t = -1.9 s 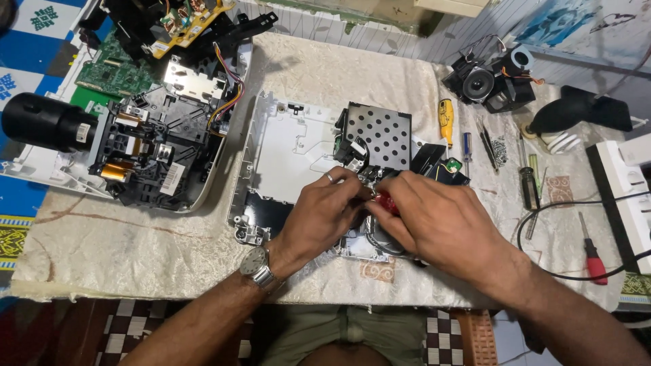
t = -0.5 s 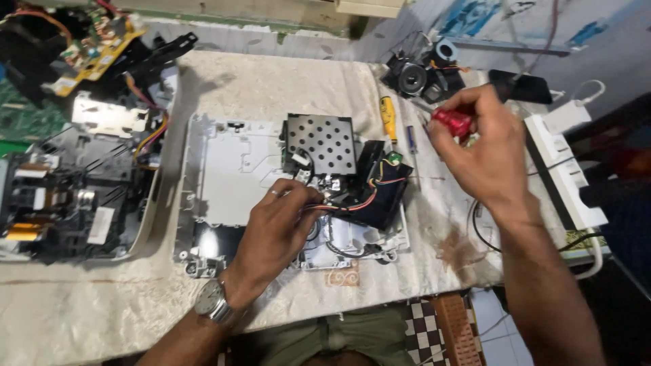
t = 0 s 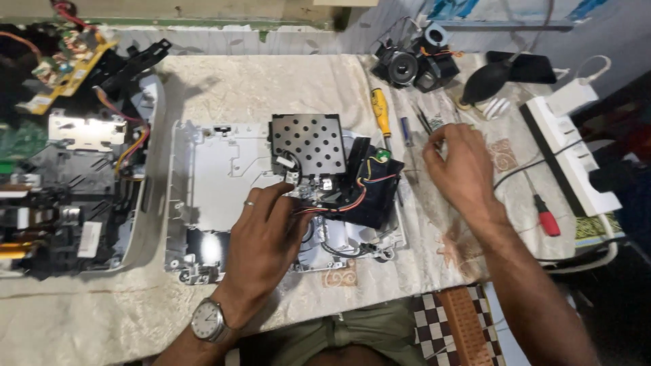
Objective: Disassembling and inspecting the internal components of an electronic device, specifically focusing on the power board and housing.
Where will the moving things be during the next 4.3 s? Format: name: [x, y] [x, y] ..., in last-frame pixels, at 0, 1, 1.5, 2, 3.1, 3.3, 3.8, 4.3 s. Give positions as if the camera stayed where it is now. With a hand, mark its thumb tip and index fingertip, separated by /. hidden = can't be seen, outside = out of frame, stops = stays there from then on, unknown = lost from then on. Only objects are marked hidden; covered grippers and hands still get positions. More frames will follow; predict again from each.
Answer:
small screwdriver with translucent red handle: [433, 129] [427, 163] stops
long yellow-handled screwdriver: [382, 120] [382, 118] [400, 101] [489, 153] [335, 209] [333, 225] [326, 219] [357, 247]
left hand: [308, 211]/[296, 211] [273, 213]/[285, 195] [289, 212]/[304, 208] [292, 210]/[314, 193] [307, 214]/[317, 193] [309, 215]/[317, 193] [296, 214]/[316, 199] [304, 216]/[314, 205]
right hand: [431, 149]/[434, 142] [373, 114]/[390, 96] [396, 92]/[404, 68] [504, 139]/[488, 147] [326, 222]/[345, 202] [304, 245]/[344, 220] [326, 244]/[320, 232] [333, 297]/[352, 290]

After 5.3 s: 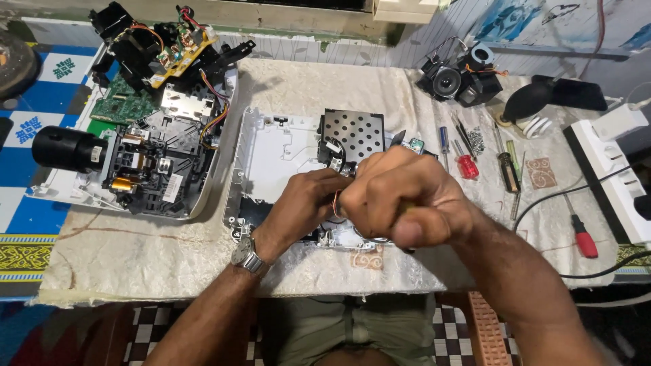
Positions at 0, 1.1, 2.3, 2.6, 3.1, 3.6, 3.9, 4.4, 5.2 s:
long yellow-handled screwdriver: hidden hidden hidden [409, 197] [420, 193] [434, 189] [408, 217] [417, 192] [564, 112]
left hand: [345, 204]/[355, 191] [334, 200]/[350, 194] [335, 198]/[353, 182] [338, 199]/[356, 192] [363, 200]/[358, 177] [351, 208]/[369, 192] [338, 219]/[367, 176] [350, 203]/[367, 181] [348, 190]/[356, 163]
right hand: [400, 240]/[387, 244] [403, 220]/[372, 249] [391, 222]/[372, 219] [388, 240]/[382, 228] [427, 217]/[392, 201] [447, 227]/[405, 220] [376, 237]/[397, 165] [394, 197]/[376, 164] [472, 135]/[497, 105]

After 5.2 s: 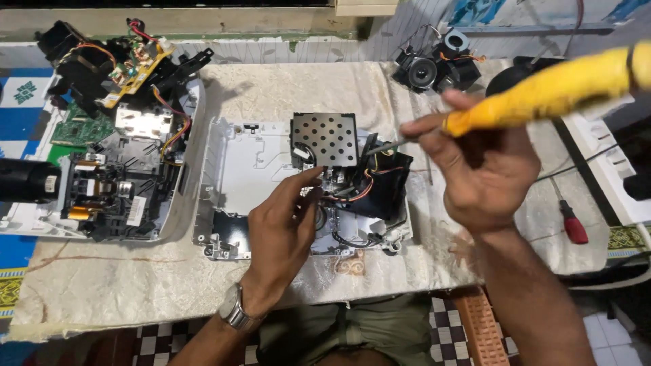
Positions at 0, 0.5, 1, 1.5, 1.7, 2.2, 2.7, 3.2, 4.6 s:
long yellow-handled screwdriver: [503, 110] [534, 53] [545, 61] [432, 96] [399, 123] [389, 120] stops
left hand: [314, 197]/[319, 170] [432, 153]/[441, 151] [484, 125]/[481, 129] [374, 115]/[381, 110] [298, 161]/[315, 138] [317, 185]/[317, 185] [320, 211]/[319, 216] [307, 190]/[321, 186] [300, 212]/[336, 191]
right hand: [427, 134]/[447, 101] [523, 66]/[539, 53] [534, 76]/[553, 65] [443, 122]/[444, 106] [408, 142]/[410, 126] [412, 129]/[413, 120] [353, 227]/[358, 137] [352, 222]/[370, 152] [353, 227]/[356, 151]

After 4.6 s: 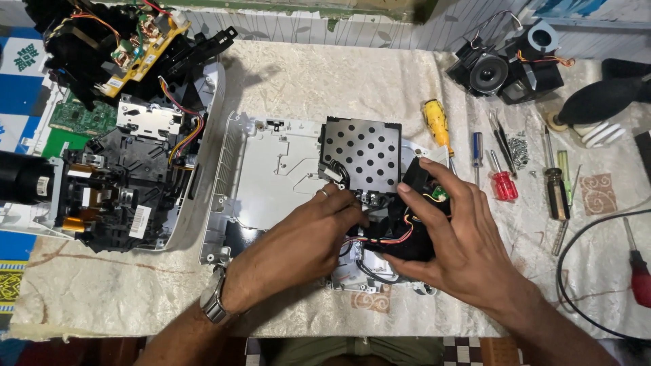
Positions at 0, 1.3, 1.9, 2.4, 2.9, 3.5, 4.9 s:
black plastic housing with wires and small green board: [409, 220] [407, 222] [405, 219] [404, 221] [399, 227] [391, 229] [406, 230]
left hand: [324, 241]/[369, 220] [354, 243]/[368, 241] [337, 241]/[350, 245] [334, 244]/[346, 249] [339, 245]/[346, 243] [322, 244]/[335, 245] [338, 218]/[345, 201]
right hand: [383, 262]/[404, 187] [378, 262]/[399, 192] [381, 261]/[401, 186] [377, 260]/[404, 183] [370, 266]/[407, 187] stops

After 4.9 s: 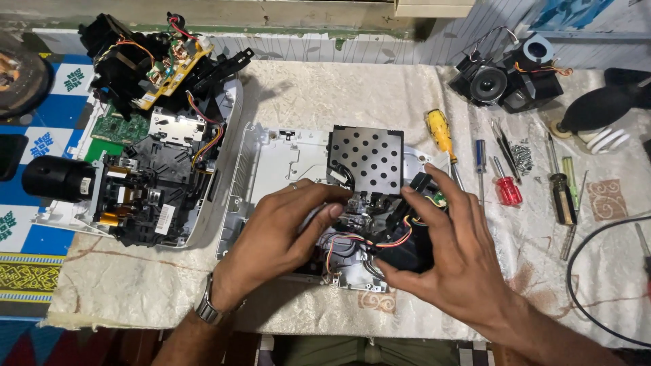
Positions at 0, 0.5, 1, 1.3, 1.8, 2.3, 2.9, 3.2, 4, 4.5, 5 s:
black plastic housing with wires and small green board: [407, 229] [446, 197] [440, 101] [377, 100] [314, 114] [314, 127] [302, 131] [306, 129] [308, 142] stops
left hand: [339, 211]/[347, 198] [308, 194]/[327, 183] [372, 248]/[360, 252] [346, 167]/[329, 127] [258, 105]/[264, 94] [251, 97]/[294, 83] [246, 104]/[293, 93] [244, 105]/[288, 98] [252, 107]/[296, 95] [253, 109]/[297, 98] [257, 110]/[298, 98]
right hand: [373, 266]/[410, 187] [433, 239]/[473, 137] [459, 105]/[465, 62] [381, 131]/[437, 22] [309, 183]/[320, 73] [483, 142]/[532, 53] [348, 196]/[322, 106] [610, 182]/[552, 51] [378, 207]/[346, 108] [375, 210]/[343, 108] [370, 224]/[332, 120]

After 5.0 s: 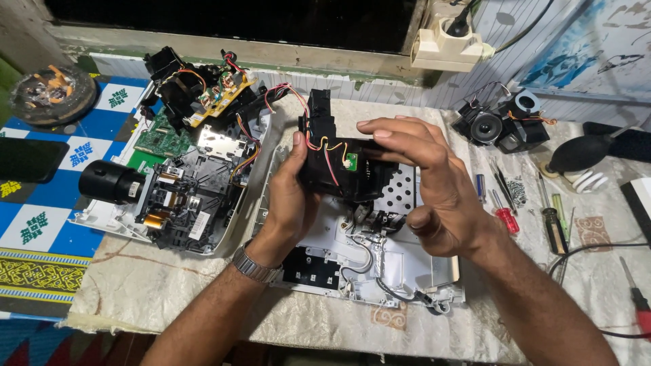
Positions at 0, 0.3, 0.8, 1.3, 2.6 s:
black plastic housing with wires and small green board: [341, 165] [344, 163] [342, 170] [333, 155] [355, 143]
left hand: [300, 134]/[332, 127] [297, 137]/[332, 137] [298, 132]/[328, 135] [285, 134]/[309, 123] [338, 164]/[322, 131]
right hand: [419, 217]/[384, 140] [586, 210]/[490, 137] outside/[547, 129] [378, 165]/[377, 141] [371, 171]/[402, 90]

